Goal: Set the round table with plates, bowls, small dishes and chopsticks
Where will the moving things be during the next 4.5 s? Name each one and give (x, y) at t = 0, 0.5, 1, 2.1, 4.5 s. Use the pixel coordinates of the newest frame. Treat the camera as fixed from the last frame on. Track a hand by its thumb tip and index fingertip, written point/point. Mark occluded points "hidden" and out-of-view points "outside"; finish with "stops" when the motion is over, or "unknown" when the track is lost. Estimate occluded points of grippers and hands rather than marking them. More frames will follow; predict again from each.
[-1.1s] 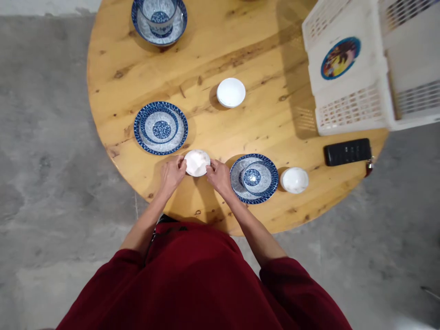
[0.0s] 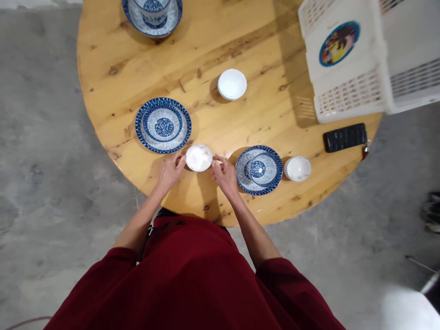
small white dish: (232, 83) (232, 83) (232, 83) (232, 83) (220, 43)
left hand: (183, 158)/(184, 161) (178, 196)/(181, 197) (168, 227)/(171, 223) (79, 131)/(92, 133) (197, 30)/(217, 20)
right hand: (213, 161)/(212, 159) (220, 202)/(216, 195) (222, 231)/(217, 221) (205, 140)/(205, 135) (212, 53)/(218, 59)

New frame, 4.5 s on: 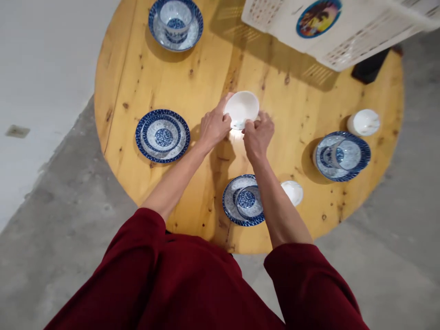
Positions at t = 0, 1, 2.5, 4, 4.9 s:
small white dish: (242, 109) (195, 172) (190, 170) stops
small white dish: hidden (229, 112) (229, 112) (229, 112) (217, 108)
left hand: (223, 119)/(228, 99) (183, 177)/(185, 171) (159, 225)/(163, 220) (75, 153)/(89, 151) (154, 99)/(157, 105)
right hand: (244, 120)/(244, 116) (202, 180)/(201, 176) (206, 236)/(204, 228) (193, 181)/(196, 173) (214, 120)/(214, 117)

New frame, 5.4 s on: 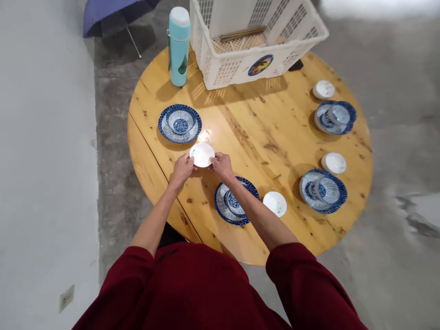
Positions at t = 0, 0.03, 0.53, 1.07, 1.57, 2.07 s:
right hand: (211, 160)/(207, 160) (210, 160)/(206, 160) (206, 163)/(204, 164) (205, 163)/(203, 163) (204, 162)/(202, 162) (213, 199)/(212, 195)

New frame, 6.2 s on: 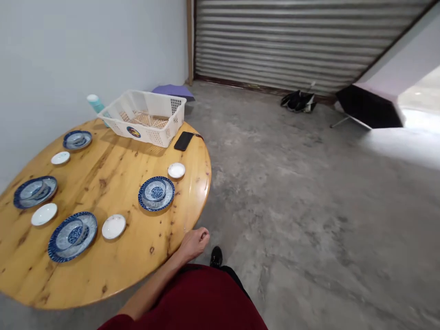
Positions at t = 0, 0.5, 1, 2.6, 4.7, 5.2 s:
bundle of wooden chopsticks: hidden hidden (164, 110) (167, 119) (194, 154) (195, 163)
left hand: (207, 236)/(209, 241) (221, 207)/(222, 211) (202, 178)/(205, 182) (179, 147)/(180, 153) (200, 148)/(202, 157) (200, 154)/(201, 164)

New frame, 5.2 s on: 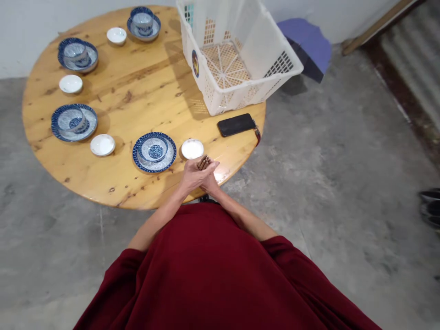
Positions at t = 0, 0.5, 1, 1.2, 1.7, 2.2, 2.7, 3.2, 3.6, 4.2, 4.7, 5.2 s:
bundle of wooden chopsticks: (203, 164) (204, 160) (202, 159) (204, 160) (207, 157) (178, 154) (188, 178) (189, 177) (188, 182) stops
pair of wooden chopsticks: hidden hidden hidden hidden hidden (207, 147) (197, 143) (193, 146) stops
left hand: (218, 161)/(209, 170) (218, 160)/(205, 168) (215, 161)/(204, 169) (216, 162)/(205, 169) (218, 159)/(210, 163) (189, 142)/(191, 152) (197, 173)/(197, 181) (201, 172)/(203, 179) (201, 170)/(202, 179) (199, 170)/(200, 177) stops
right hand: (188, 171)/(191, 168) (212, 159)/(207, 150) (208, 156)/(205, 154) (210, 158)/(207, 154) (215, 149)/(207, 149) (226, 111)/(222, 117) (192, 118)/(195, 122) (187, 126)/(186, 127) (192, 124)/(193, 127) (187, 131)/(191, 133) stops

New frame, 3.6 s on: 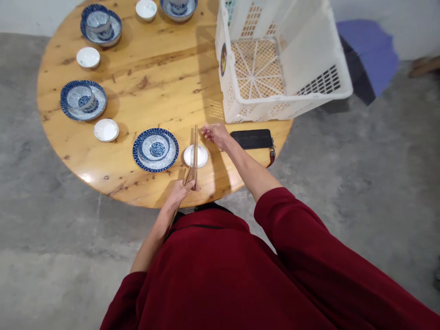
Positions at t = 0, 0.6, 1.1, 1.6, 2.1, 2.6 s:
bundle of wooden chopsticks: (181, 190) (180, 191) (180, 191) (180, 190) (183, 183) (189, 175)
left hand: (198, 181)/(197, 190) (197, 181)/(195, 188) (197, 180)/(194, 187) (196, 180)/(194, 186) (196, 178)/(191, 186) (196, 178)/(191, 182)
right hand: (203, 127)/(203, 131) (196, 134)/(199, 138) (194, 136)/(199, 139) (195, 134)/(199, 138) (195, 133)/(197, 138) (191, 135)/(197, 139)

